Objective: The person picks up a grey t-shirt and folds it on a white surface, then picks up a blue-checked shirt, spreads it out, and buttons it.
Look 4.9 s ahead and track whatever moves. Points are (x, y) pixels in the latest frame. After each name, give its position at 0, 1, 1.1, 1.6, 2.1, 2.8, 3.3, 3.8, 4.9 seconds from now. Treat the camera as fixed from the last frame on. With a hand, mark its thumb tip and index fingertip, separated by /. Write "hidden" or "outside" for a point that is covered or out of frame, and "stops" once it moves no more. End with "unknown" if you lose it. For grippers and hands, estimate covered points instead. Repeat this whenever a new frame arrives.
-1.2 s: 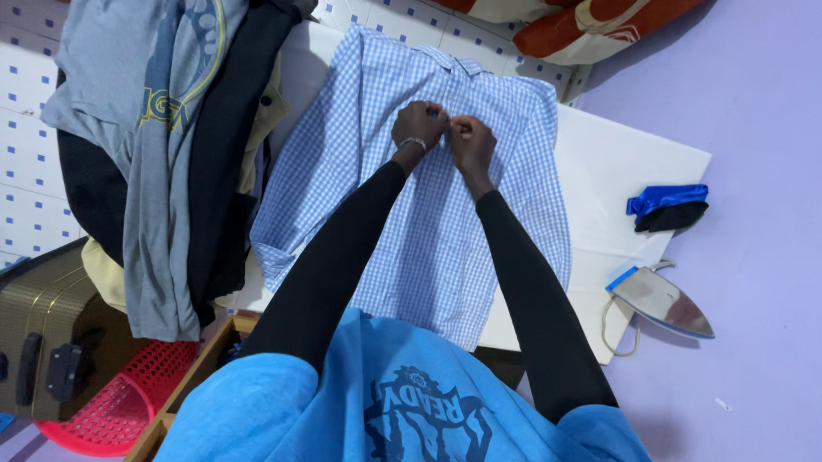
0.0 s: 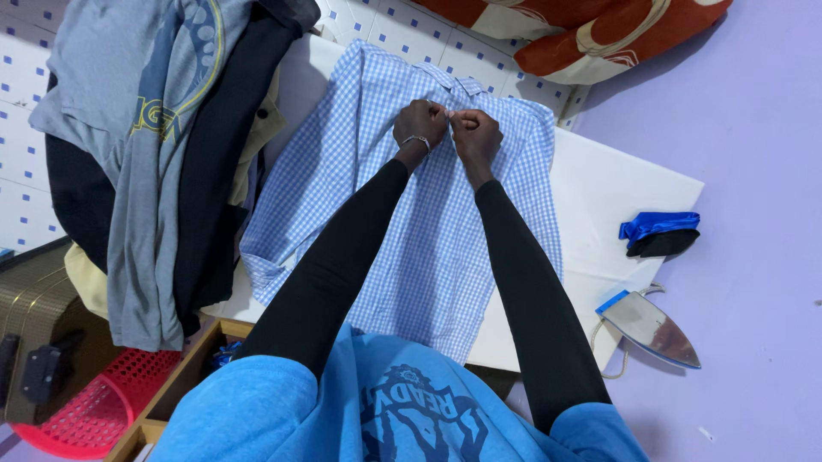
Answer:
blue-checked shirt: (426, 209) (415, 214) (417, 213) (397, 291) (376, 336) (354, 358) outside outside (24, 239)
left hand: (447, 112)/(441, 115) (353, 74)/(332, 53) (353, 77)/(333, 52) (324, 185)/(328, 169) (321, 242)/(314, 224) (287, 392)/(277, 375) outside outside outside
right hand: (452, 113)/(457, 118) (532, 121)/(559, 113) (534, 132)/(552, 120) (551, 275)/(543, 254) (482, 347)/(482, 332) (419, 414)/(417, 407) outside outside (74, 343)/(97, 305)

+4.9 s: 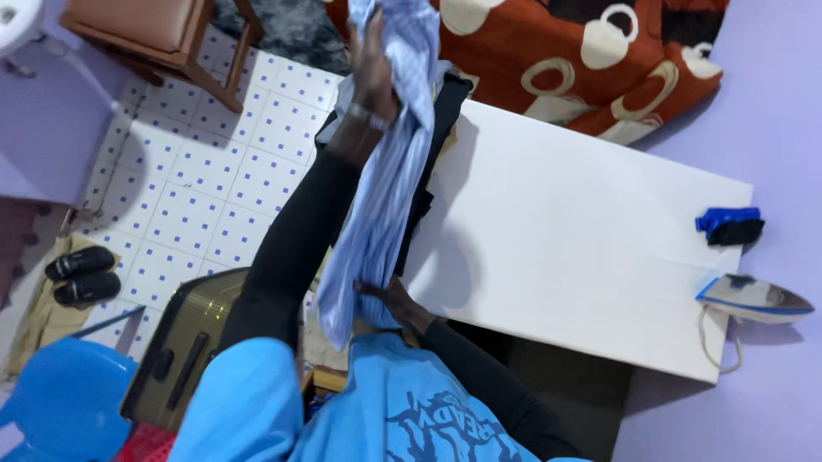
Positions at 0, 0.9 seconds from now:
left hand: (384, 56)/(382, 11) (395, 256)/(396, 221)
right hand: (361, 288)/(361, 271) (375, 300)/(382, 302)

